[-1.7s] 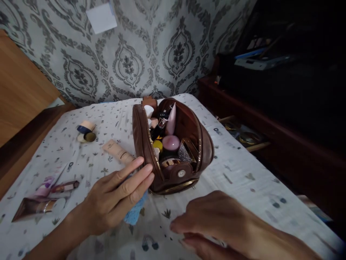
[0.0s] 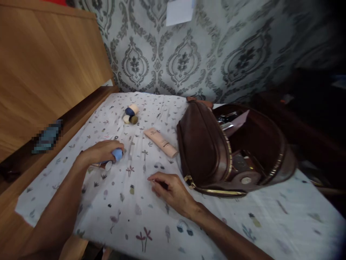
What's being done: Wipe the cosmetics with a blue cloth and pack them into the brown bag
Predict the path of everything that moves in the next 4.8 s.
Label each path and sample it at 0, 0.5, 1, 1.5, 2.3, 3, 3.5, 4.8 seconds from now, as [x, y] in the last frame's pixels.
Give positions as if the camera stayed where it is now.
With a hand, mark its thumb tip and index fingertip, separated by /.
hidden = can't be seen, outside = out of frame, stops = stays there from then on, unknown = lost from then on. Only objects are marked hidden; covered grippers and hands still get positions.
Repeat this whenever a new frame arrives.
blue cloth: [117, 154] [153, 177] [145, 178] [153, 177] [147, 173] [150, 174] [149, 184] [164, 151]
red lip gloss tube: [105, 164] [126, 171] [152, 181] [167, 171] [160, 174] [160, 170] [160, 180] [250, 200]
left hand: [114, 157]/[120, 156] [163, 169]/[164, 170] [157, 163]/[144, 171] [160, 161]/[160, 163] [162, 159]/[151, 162] [160, 169]/[158, 163] [164, 168]/[163, 168] [178, 143]/[178, 141]
right hand: [152, 183]/[146, 183] [153, 187]/[150, 167] [150, 197]/[151, 186] [163, 177]/[168, 169] [157, 179]/[157, 174] [159, 179]/[158, 174] [165, 194]/[162, 182] [260, 209]/[242, 202]

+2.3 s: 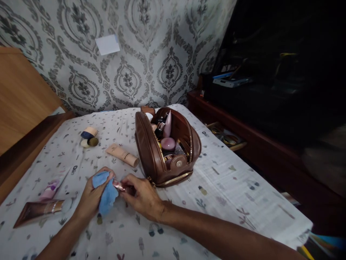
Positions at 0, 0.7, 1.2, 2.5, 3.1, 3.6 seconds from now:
blue cloth: [106, 193] [110, 192] [109, 203] [107, 166] [134, 144] [150, 130]
red lip gloss tube: [123, 188] [121, 184] [119, 194] [166, 179] [238, 133] [209, 130]
left hand: [116, 173]/[111, 179] [118, 183]/[118, 178] [119, 180]/[123, 180] [117, 154]/[121, 152] unknown
right hand: [120, 194]/[120, 189] [116, 194]/[116, 189] [112, 207]/[113, 195] [160, 184]/[158, 184] [227, 141]/[222, 140] [212, 141]/[207, 131]

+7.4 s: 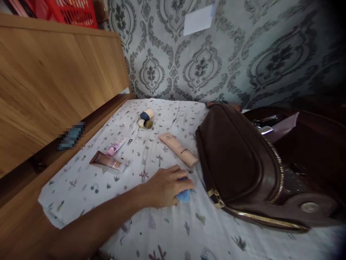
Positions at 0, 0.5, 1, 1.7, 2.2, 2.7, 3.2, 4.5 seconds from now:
blue cloth: [183, 194] [162, 162] [123, 145] [144, 175] [151, 180] [141, 167] [155, 175] [141, 164]
pink and purple squeeze tube: [115, 147] [115, 147] [128, 157] [157, 178] [163, 181] [159, 177] [164, 184] [162, 173]
left hand: [178, 192]/[190, 188] [151, 160]/[162, 153] [122, 148]/[123, 140] [153, 162]/[151, 157] [147, 181]/[158, 171] [137, 163]/[149, 158] [146, 172]/[160, 170] [143, 161]/[144, 153]

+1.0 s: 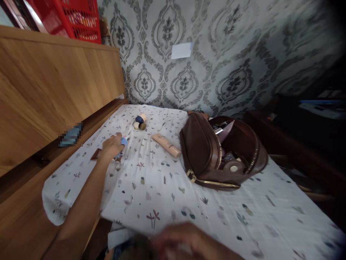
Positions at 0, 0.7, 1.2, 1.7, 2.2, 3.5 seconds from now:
blue cloth: [123, 142] [143, 163] [149, 165] [140, 159] [152, 163] [141, 154]
pink and purple squeeze tube: [130, 151] [153, 164] [157, 166] [154, 165] [158, 168] [158, 158]
left hand: [123, 144]/[123, 138] [151, 152]/[148, 150] [146, 166]/[154, 158] [137, 156]/[145, 152] [145, 160]/[156, 159] [143, 152]/[143, 146]
right hand: [163, 231]/[155, 216] [154, 174]/[156, 161] [154, 170]/[155, 156] [157, 172]/[155, 166] [159, 171]/[156, 167] [167, 159]/[165, 156]

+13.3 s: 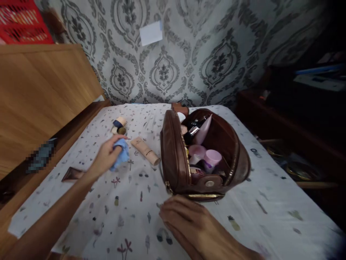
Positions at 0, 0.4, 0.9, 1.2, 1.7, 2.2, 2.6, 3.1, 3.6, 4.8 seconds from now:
blue cloth: [121, 153] [141, 156] [121, 137] [122, 138] [119, 168] [124, 170] [126, 172] [125, 170] [122, 125] [116, 175]
small black and gold jar: [122, 131] [122, 131] [123, 134] [125, 136] [130, 167] [133, 169] [134, 168] [133, 165] [134, 165] [138, 157]
peach jar with navy lid: [119, 123] [119, 123] [119, 123] [119, 123] [119, 123] [119, 123] [119, 123] [119, 123] [125, 125] [128, 167]
left hand: [121, 145]/[127, 138] [137, 152]/[146, 148] [122, 133]/[120, 128] [121, 140]/[122, 134] [126, 161]/[128, 160] [128, 161]/[132, 159] [128, 164]/[137, 160] [131, 160]/[136, 157] [126, 127]/[119, 122] [121, 160]/[127, 155]
right hand: [172, 217]/[161, 224] [146, 191]/[140, 177] [148, 187]/[140, 183] [147, 187]/[138, 184] [141, 184]/[137, 171] [132, 175]/[133, 163] [135, 173]/[131, 159] [136, 174]/[133, 157] [137, 173]/[132, 159] [125, 177]/[130, 161]

